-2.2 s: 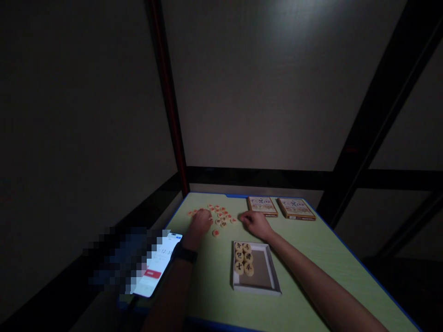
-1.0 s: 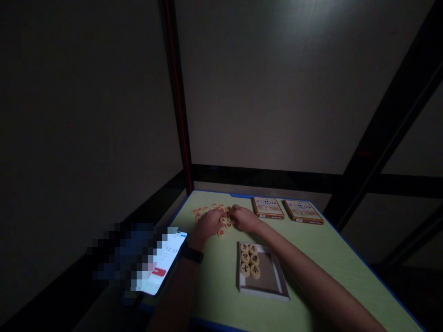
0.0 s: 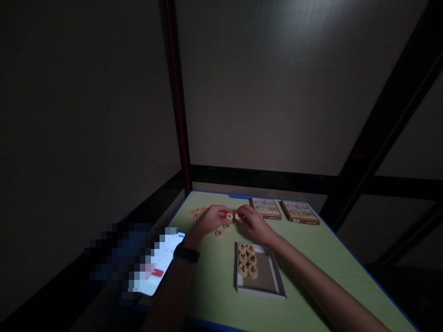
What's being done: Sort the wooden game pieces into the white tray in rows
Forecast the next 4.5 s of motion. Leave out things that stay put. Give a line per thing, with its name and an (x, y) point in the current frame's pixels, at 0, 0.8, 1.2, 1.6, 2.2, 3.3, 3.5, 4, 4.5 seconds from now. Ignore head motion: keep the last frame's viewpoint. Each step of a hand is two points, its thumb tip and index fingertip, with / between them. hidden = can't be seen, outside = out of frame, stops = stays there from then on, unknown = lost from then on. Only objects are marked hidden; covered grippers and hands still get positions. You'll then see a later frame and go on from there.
round wooden piece with black character: (237, 217) (249, 230) (247, 241) (248, 244) (245, 279) (254, 289) (255, 291) (242, 279) (242, 280)
round wooden piece with black character: (229, 217) hidden hidden hidden hidden (241, 280) (241, 280) hidden hidden
left hand: (231, 224)/(234, 216) (252, 236)/(253, 226) (247, 244)/(253, 228) (243, 247)/(251, 226) (244, 228)/(248, 216) (245, 235)/(240, 243) (244, 236)/(240, 244) (244, 236)/(243, 242) (243, 233)/(244, 237)
right hand: (240, 219)/(233, 217) (243, 238)/(250, 232) (250, 242)/(239, 236) (248, 248)/(239, 236) (238, 292)/(236, 277) (251, 300)/(245, 285) (246, 301)/(248, 285) (234, 296)/(236, 274) (235, 295)/(232, 269)

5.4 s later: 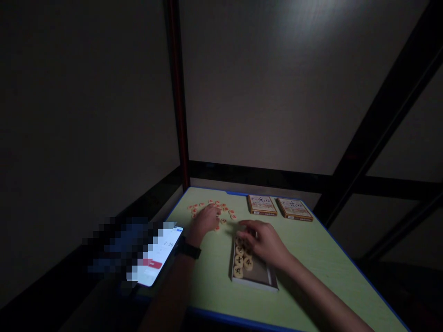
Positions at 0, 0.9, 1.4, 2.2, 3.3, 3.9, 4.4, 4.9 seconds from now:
round wooden piece with black character: hidden (237, 214) (243, 217) (254, 274) (249, 274) (250, 274) hidden hidden
round wooden piece with black character: hidden hidden hidden hidden hidden (260, 268) (250, 272) (249, 272)
left hand: (216, 218)/(220, 215) (236, 216)/(240, 215) (244, 223)/(245, 218) (237, 232)/(241, 234) stops

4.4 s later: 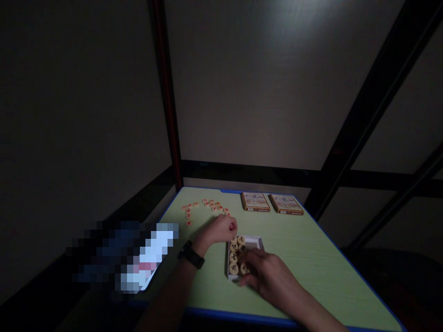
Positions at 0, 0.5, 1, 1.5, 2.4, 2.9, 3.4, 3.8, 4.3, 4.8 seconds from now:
left hand: (232, 231)/(236, 233) (232, 231)/(236, 233) (232, 231)/(236, 233) (213, 206)/(215, 208) (195, 220)/(201, 215) (183, 209)/(186, 209) (194, 208)/(200, 209) (196, 216)/(200, 213) (203, 220)/(208, 220) (221, 218)/(226, 217)
right hand: (239, 281)/(239, 269) (240, 282)/(240, 267) (239, 286)/(239, 262) (246, 258)/(244, 248) (212, 210)/(207, 205) (232, 207)/(228, 207) (225, 213)/(222, 214) (221, 206)/(219, 208) (207, 204)/(208, 204) (236, 213)/(231, 210)

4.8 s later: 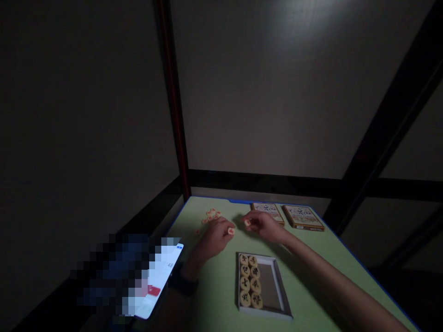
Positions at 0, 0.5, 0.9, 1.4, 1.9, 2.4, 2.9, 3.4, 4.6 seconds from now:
round wooden piece with red character: (230, 231) (259, 237) (258, 247) hidden hidden hidden hidden hidden hidden
round wooden piece with red character: (247, 222) (269, 240) (266, 249) (264, 250) (265, 254) (261, 262) (263, 265) (262, 261) (260, 262)
left hand: (230, 233)/(235, 232) (266, 246)/(260, 234) (264, 257)/(262, 237) (267, 258)/(267, 239) (266, 256)/(266, 238) (256, 240)/(255, 235) (249, 255)/(255, 255) (250, 256)/(257, 256) (255, 264)/(254, 261)
right hand: (246, 228)/(241, 224) (270, 246)/(265, 236) (266, 254)/(260, 245) (264, 258)/(263, 247) (264, 261)/(260, 249) (266, 267)/(265, 264) (269, 272)/(268, 267) (264, 269)/(265, 263) (265, 268)/(257, 259)

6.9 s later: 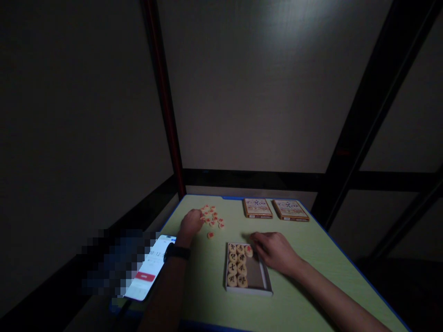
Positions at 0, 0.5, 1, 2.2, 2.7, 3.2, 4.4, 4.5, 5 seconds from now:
left hand: (201, 219)/(202, 219) (199, 212)/(200, 211) (204, 207)/(202, 207) (256, 223)/(248, 217) (251, 216)/(251, 220) (263, 230)/(259, 228) (255, 223)/(259, 223) (256, 225)/(259, 225) (258, 230)/(259, 227)
right hand: (257, 244)/(253, 244) (258, 242)/(254, 243) (260, 243)/(255, 244) (260, 226)/(254, 218) (256, 227)/(257, 223) (254, 233)/(256, 227) (258, 229)/(258, 222) (256, 231)/(256, 223) (254, 234)/(253, 223)

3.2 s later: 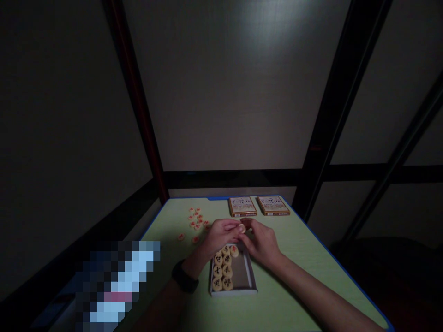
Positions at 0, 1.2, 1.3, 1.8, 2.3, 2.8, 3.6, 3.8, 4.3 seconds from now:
round wooden piece with red character: (242, 228) (245, 225) (242, 227) (240, 229) (241, 230) (241, 252) (235, 250) stops
left hand: (246, 228)/(244, 227) (238, 223)/(242, 222) (238, 225)/(242, 224) (241, 229)/(243, 226) (242, 231)/(241, 223) (232, 231)/(234, 230) (235, 260)/(235, 249) (236, 259)/(236, 248) (237, 257)/(237, 248)
right hand: (239, 232)/(241, 226) (241, 229)/(241, 221) (239, 230)/(239, 223) (238, 234)/(236, 223) (241, 233)/(235, 225) (245, 251)/(238, 246) (245, 254)/(237, 250) stops

